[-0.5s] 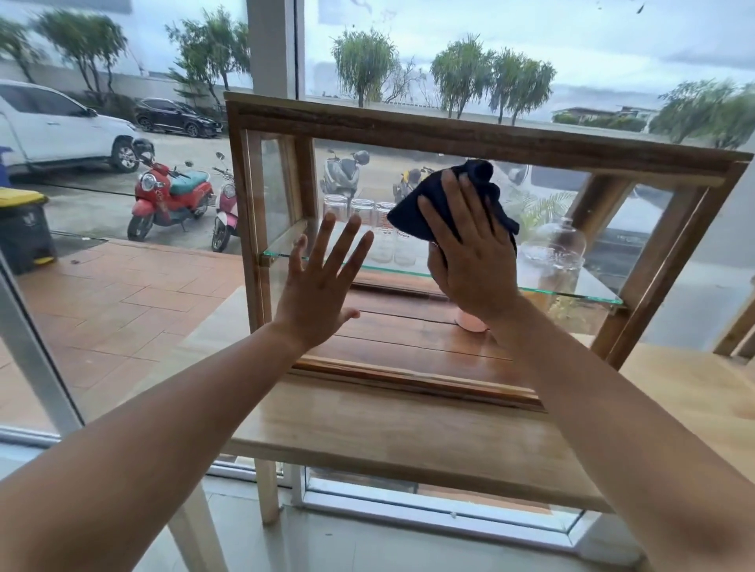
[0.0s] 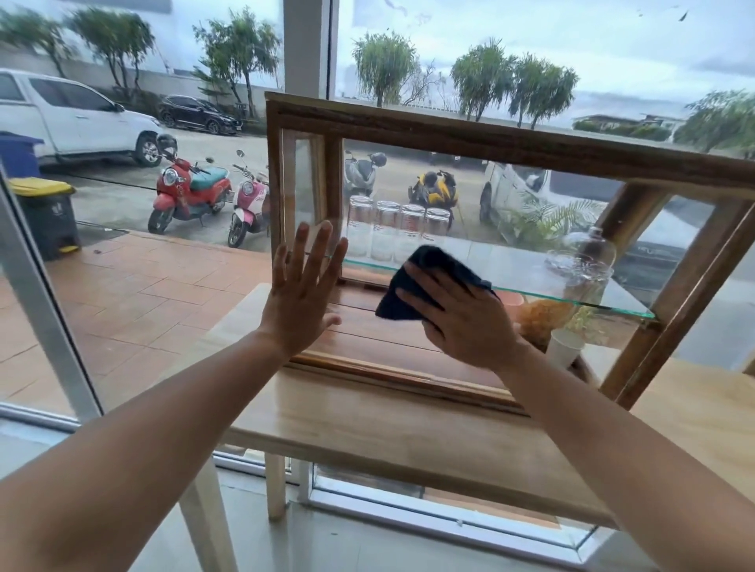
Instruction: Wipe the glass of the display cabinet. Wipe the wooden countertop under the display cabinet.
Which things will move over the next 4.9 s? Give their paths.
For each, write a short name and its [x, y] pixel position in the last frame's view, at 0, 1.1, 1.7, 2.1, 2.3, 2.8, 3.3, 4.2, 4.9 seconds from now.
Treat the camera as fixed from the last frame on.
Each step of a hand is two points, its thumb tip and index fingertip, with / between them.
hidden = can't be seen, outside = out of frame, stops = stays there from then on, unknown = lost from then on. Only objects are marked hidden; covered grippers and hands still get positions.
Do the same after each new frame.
dark blue rag: [429, 283] [348, 279] [389, 352] [510, 382] [566, 401] [587, 441] [427, 423] [348, 416] [369, 418]
left hand: [338, 321]/[336, 239] [289, 309]/[298, 252] [288, 319]/[292, 267] [284, 317]/[289, 268] [305, 336]/[292, 274] [414, 422]/[409, 391] [331, 411]/[341, 391] [211, 393]/[230, 374] [232, 389]/[233, 363]
right hand: [427, 307]/[404, 282] [338, 307]/[325, 273] [383, 379]/[366, 359] [504, 410]/[482, 383] [557, 434]/[538, 398] [566, 430]/[570, 413] [414, 432]/[406, 409] [331, 422]/[336, 398] [352, 420]/[357, 395]

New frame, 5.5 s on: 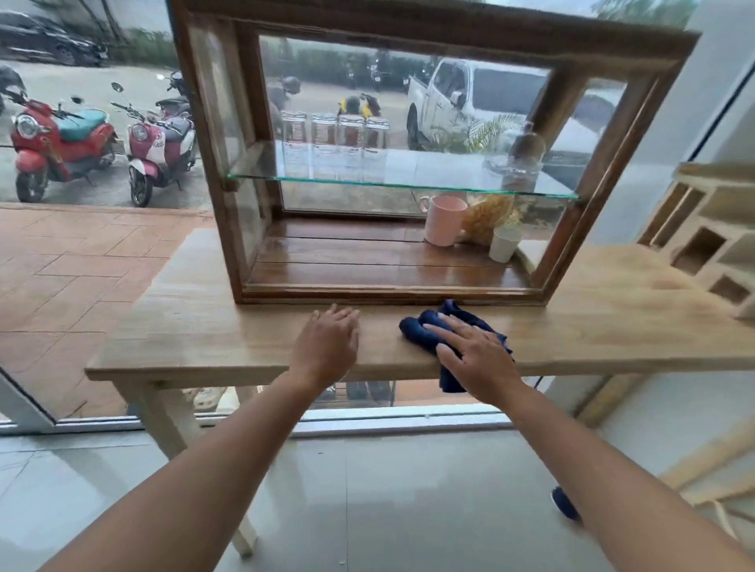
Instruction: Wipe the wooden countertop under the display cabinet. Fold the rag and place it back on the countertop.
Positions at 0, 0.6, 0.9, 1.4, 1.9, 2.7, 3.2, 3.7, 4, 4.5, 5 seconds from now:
dark blue rag: [452, 337] [484, 346] [593, 335] [352, 347] [398, 333] [408, 324] [575, 317] [691, 313] [698, 313] [620, 326] [601, 318]
left hand: [355, 327]/[357, 309] [405, 329]/[402, 319] [404, 330]/[406, 313] [277, 328]/[283, 312] [217, 328]/[224, 307] [374, 284]/[392, 314] [536, 293]/[543, 285] [659, 304]/[640, 302] [658, 286]/[661, 290] [586, 289]/[590, 284] [610, 313]/[580, 291]
right hand: [443, 343]/[426, 325] [473, 355]/[455, 331] [571, 329]/[568, 318] [328, 354]/[330, 325] [354, 328]/[388, 311] [428, 295]/[421, 292] [597, 285]/[590, 289] [728, 277]/[726, 285] [732, 268]/[721, 280] [628, 283]/[625, 292] [621, 308]/[609, 293]

